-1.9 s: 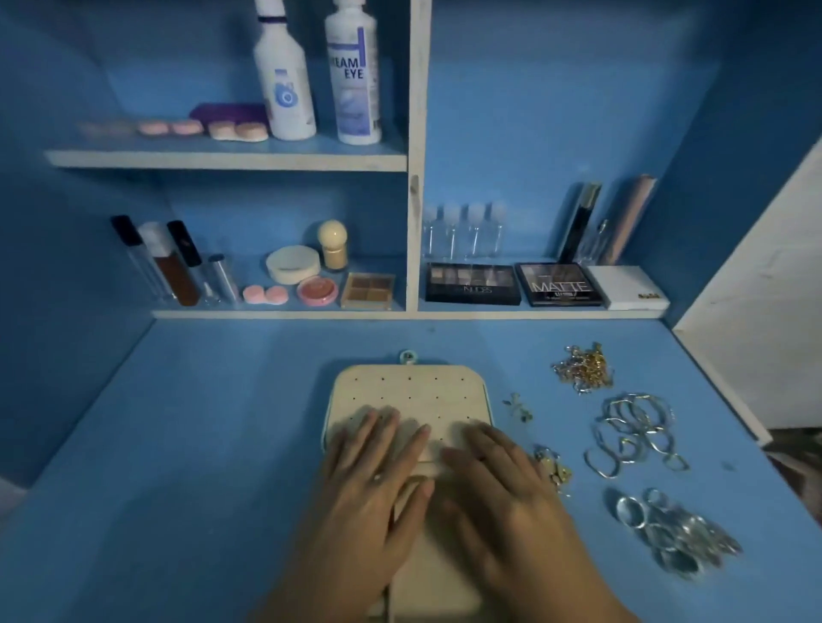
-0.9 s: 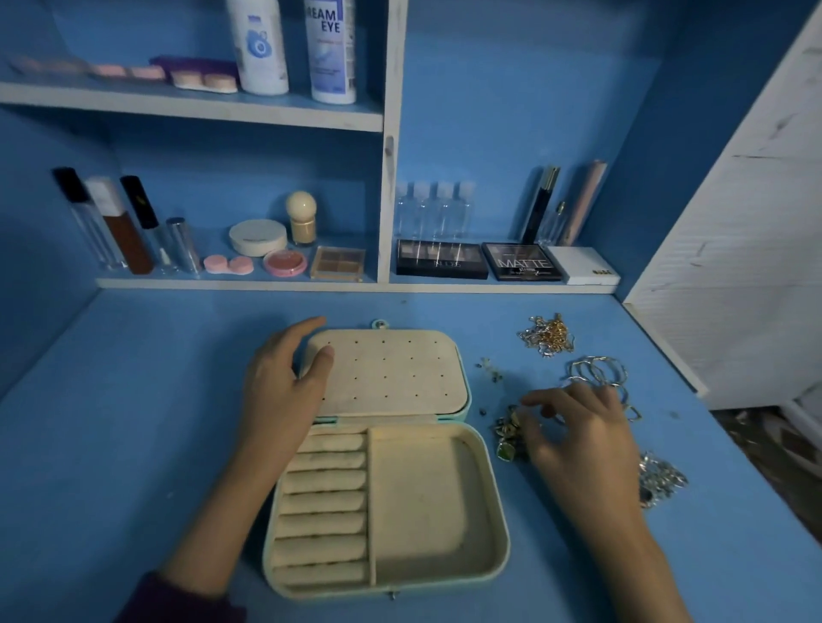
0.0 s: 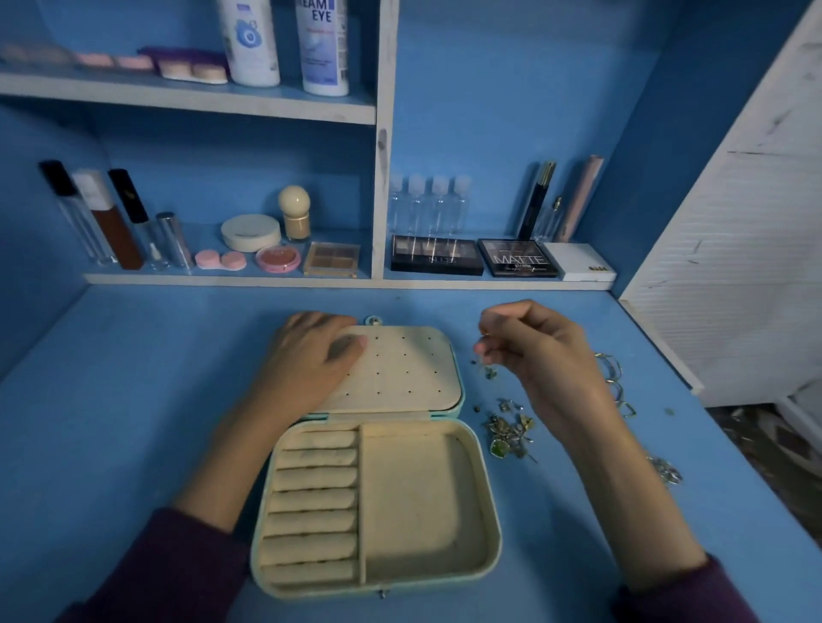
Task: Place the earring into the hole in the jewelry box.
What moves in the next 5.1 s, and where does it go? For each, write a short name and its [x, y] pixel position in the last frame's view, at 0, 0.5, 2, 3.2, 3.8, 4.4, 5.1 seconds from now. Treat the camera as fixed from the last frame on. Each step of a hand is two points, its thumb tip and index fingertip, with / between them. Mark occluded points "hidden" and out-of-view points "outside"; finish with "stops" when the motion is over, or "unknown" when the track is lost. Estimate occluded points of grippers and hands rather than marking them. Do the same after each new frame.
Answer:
green gem stud earring: hidden [463, 334] [446, 323] stops
left hand: [369, 332]/[357, 319] [413, 325]/[399, 295] [418, 320]/[405, 289] [446, 315]/[407, 299] stops
right hand: [487, 323]/[483, 320] [461, 343]/[455, 319] [449, 326]/[452, 319] [528, 357]/[507, 357] [514, 366]/[495, 365] [521, 367]/[503, 361] [503, 371]/[498, 370]

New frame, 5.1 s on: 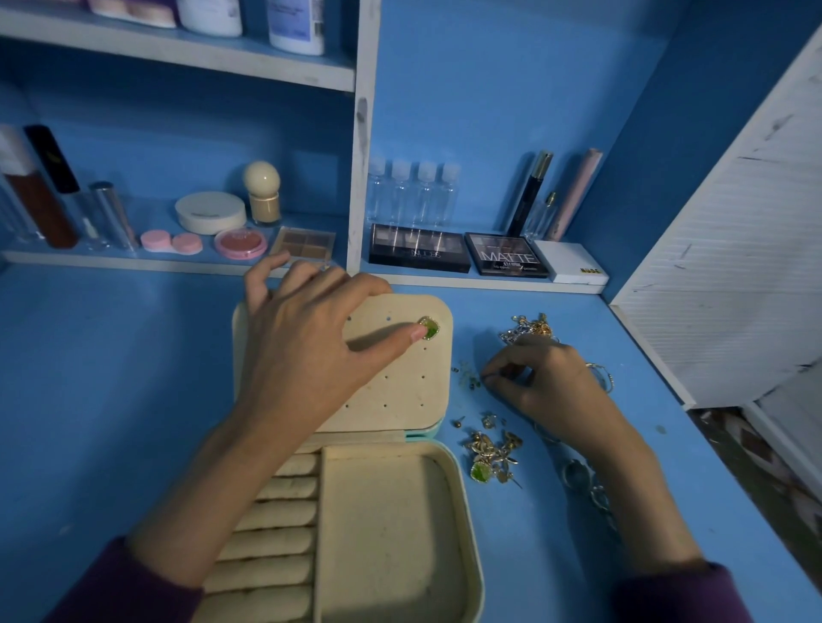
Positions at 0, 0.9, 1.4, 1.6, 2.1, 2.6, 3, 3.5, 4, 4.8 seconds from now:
cream perforated earring panel: [351, 364] [350, 363] [350, 362] [350, 364] [350, 363] [350, 363] [352, 370] [351, 432] [349, 442] [347, 445]
green gem stud earring: [428, 328] [427, 327] [428, 327] [427, 327] [428, 328] [427, 328] [441, 343] [458, 440] [457, 448] [455, 449]
tiny earring back: hidden hidden hidden hidden hidden hidden [474, 335] [448, 381] [450, 398] [452, 429]
left hand: [427, 319]/[382, 298] [427, 319]/[380, 298] [427, 319]/[383, 296] [428, 321]/[384, 298] [428, 321]/[382, 297] [430, 319]/[382, 297] [440, 329]/[387, 312] [437, 406]/[386, 408] stops
right hand: [488, 381]/[482, 379] [527, 372]/[499, 373] [522, 374]/[492, 379] [518, 368]/[494, 365] [506, 374]/[498, 374] [498, 374]/[495, 377] [476, 341]/[472, 351] [462, 394]/[457, 393] [477, 428]/[484, 410] [461, 430]/[445, 369]

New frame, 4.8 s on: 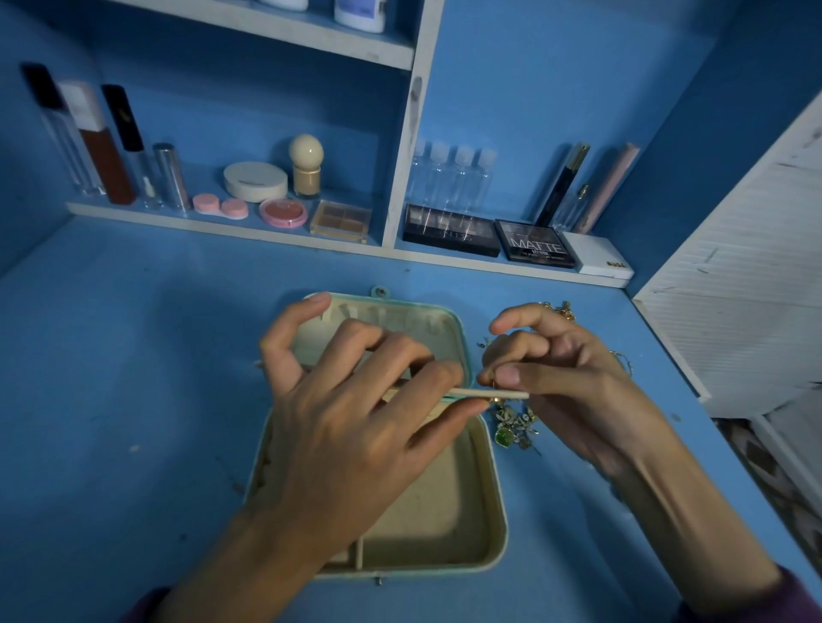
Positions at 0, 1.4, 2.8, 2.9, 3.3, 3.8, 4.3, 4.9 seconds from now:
cream perforated earring panel: [396, 390] [397, 392] [398, 392] [397, 393] [399, 393] [396, 336] stops
green gem stud earring: [495, 401] [497, 406] [495, 406] [495, 408] [497, 409] [481, 321] stops
green gem stud earring: [505, 437] [505, 437] [505, 437] [505, 437] [505, 437] [505, 437] [504, 436] [500, 356]
left hand: [475, 363]/[430, 365] [477, 364]/[428, 365] [475, 367]/[433, 362] [475, 370]/[432, 364] [476, 370]/[432, 368] [455, 307]/[432, 275] [449, 300]/[433, 265] [445, 303]/[439, 262]
right hand: [503, 382]/[490, 329] [499, 393]/[485, 390] [498, 393]/[490, 400] [497, 402]/[489, 405] [499, 400]/[512, 408] [520, 337]/[509, 337] [507, 444]/[503, 429] [501, 372]/[506, 361]

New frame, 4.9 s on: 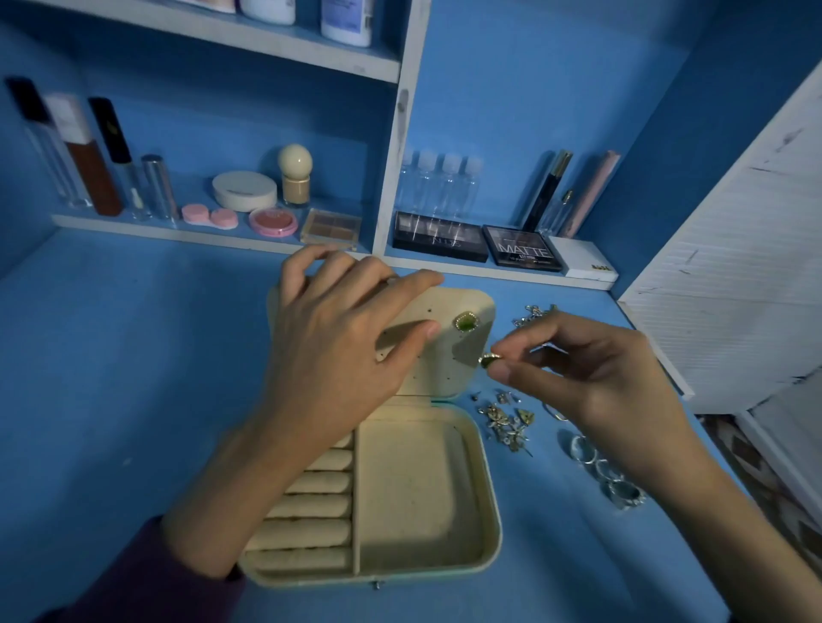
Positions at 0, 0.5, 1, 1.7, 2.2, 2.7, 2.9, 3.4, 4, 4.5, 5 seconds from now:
green gem stud earring: [489, 360] [427, 327] [417, 336] [411, 327] [418, 324] [417, 323] [419, 322] [422, 319] [427, 320] stops
left hand: [435, 309]/[428, 269] [411, 313]/[411, 282] [410, 311]/[412, 281] [412, 319]/[414, 286] [418, 321]/[414, 286] [416, 326]/[414, 287] [421, 327]/[412, 288] [421, 314]/[413, 287] stops
right hand: [490, 376]/[495, 365] [441, 330]/[441, 310] [435, 328]/[432, 307] [435, 313]/[422, 304] [432, 309]/[453, 299] [440, 303]/[451, 309] [454, 301]/[457, 309] [451, 305]/[457, 299] [522, 281]/[516, 280] [503, 345]/[492, 347] [497, 352]/[486, 350]

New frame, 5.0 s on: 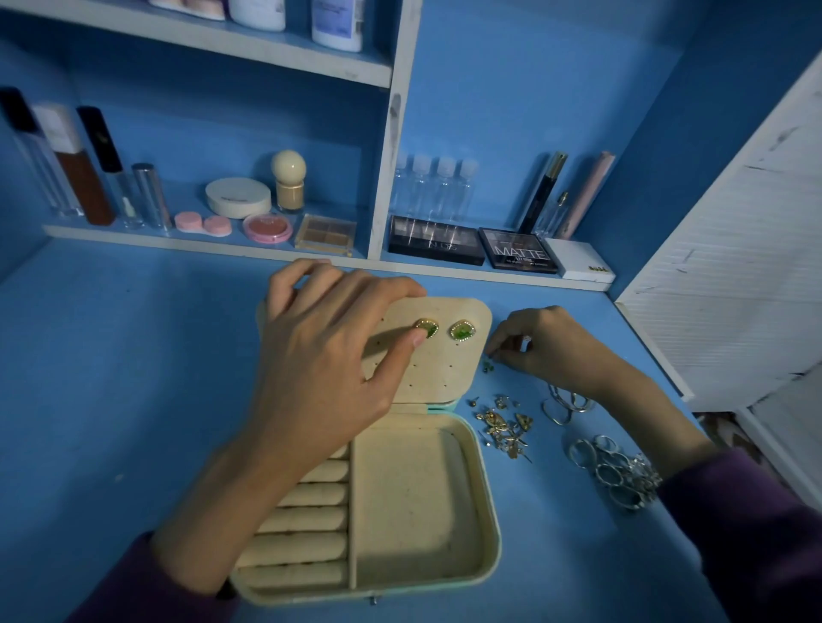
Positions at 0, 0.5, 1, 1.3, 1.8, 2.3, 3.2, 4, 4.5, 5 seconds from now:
cream perforated earring panel: [378, 349] [377, 349] [377, 350] [376, 350] [376, 350] [377, 350] [376, 351] [385, 404] [383, 422] [382, 423]
green gem stud earring: [425, 328] [426, 328] [427, 328] [426, 328] [426, 328] [427, 327] [426, 327] [441, 413] [438, 429] [435, 431]
tiny earring back: hidden hidden hidden hidden hidden hidden [494, 351] [450, 375] [438, 401] [435, 409]
left hand: [418, 317]/[409, 293] [419, 317]/[407, 293] [421, 318]/[409, 293] [419, 317]/[410, 294] [423, 316]/[411, 292] [421, 318]/[409, 292] [421, 318]/[409, 291] [427, 384]/[407, 387] [420, 393]/[406, 401] [417, 394]/[402, 405]
right hand: [495, 356]/[484, 355] [497, 359]/[490, 359] [502, 353]/[500, 355] [508, 361]/[501, 362] [509, 357]/[501, 357] [505, 355]/[497, 357] [501, 357]/[494, 354] [457, 371]/[452, 374] [441, 400]/[428, 403] [436, 410]/[424, 412]

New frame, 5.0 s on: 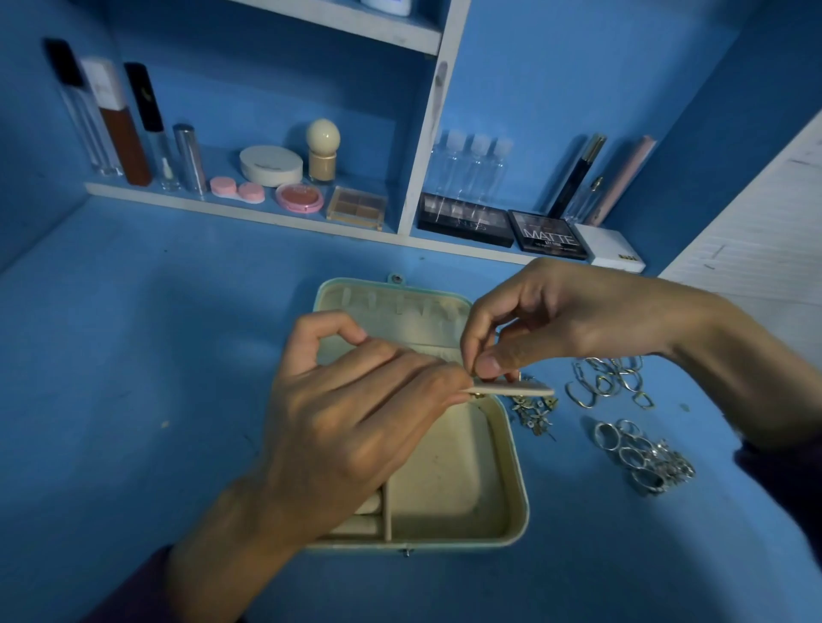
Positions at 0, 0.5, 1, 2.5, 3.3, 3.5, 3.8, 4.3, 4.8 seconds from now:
cream perforated earring panel: [424, 385] [424, 391] [422, 391] [412, 311] stops
green gem stud earring: [478, 396] hidden hidden [464, 279] stops
small gold stud earring: [547, 401] [547, 401] [547, 401] [547, 401] [547, 401] [547, 401] [548, 399] [536, 356] [494, 340]
left hand: [461, 359]/[443, 370] [460, 360]/[445, 375] [453, 362]/[443, 374] [446, 276]/[442, 226] [414, 284]/[407, 223] stops
right hand: [477, 377]/[464, 378] [482, 385]/[474, 384] [483, 388]/[476, 396] [538, 259]/[496, 263] [531, 342]/[527, 347] [553, 388]/[538, 390] [552, 391]/[541, 396] [550, 354]/[554, 357] [506, 372]/[479, 335]

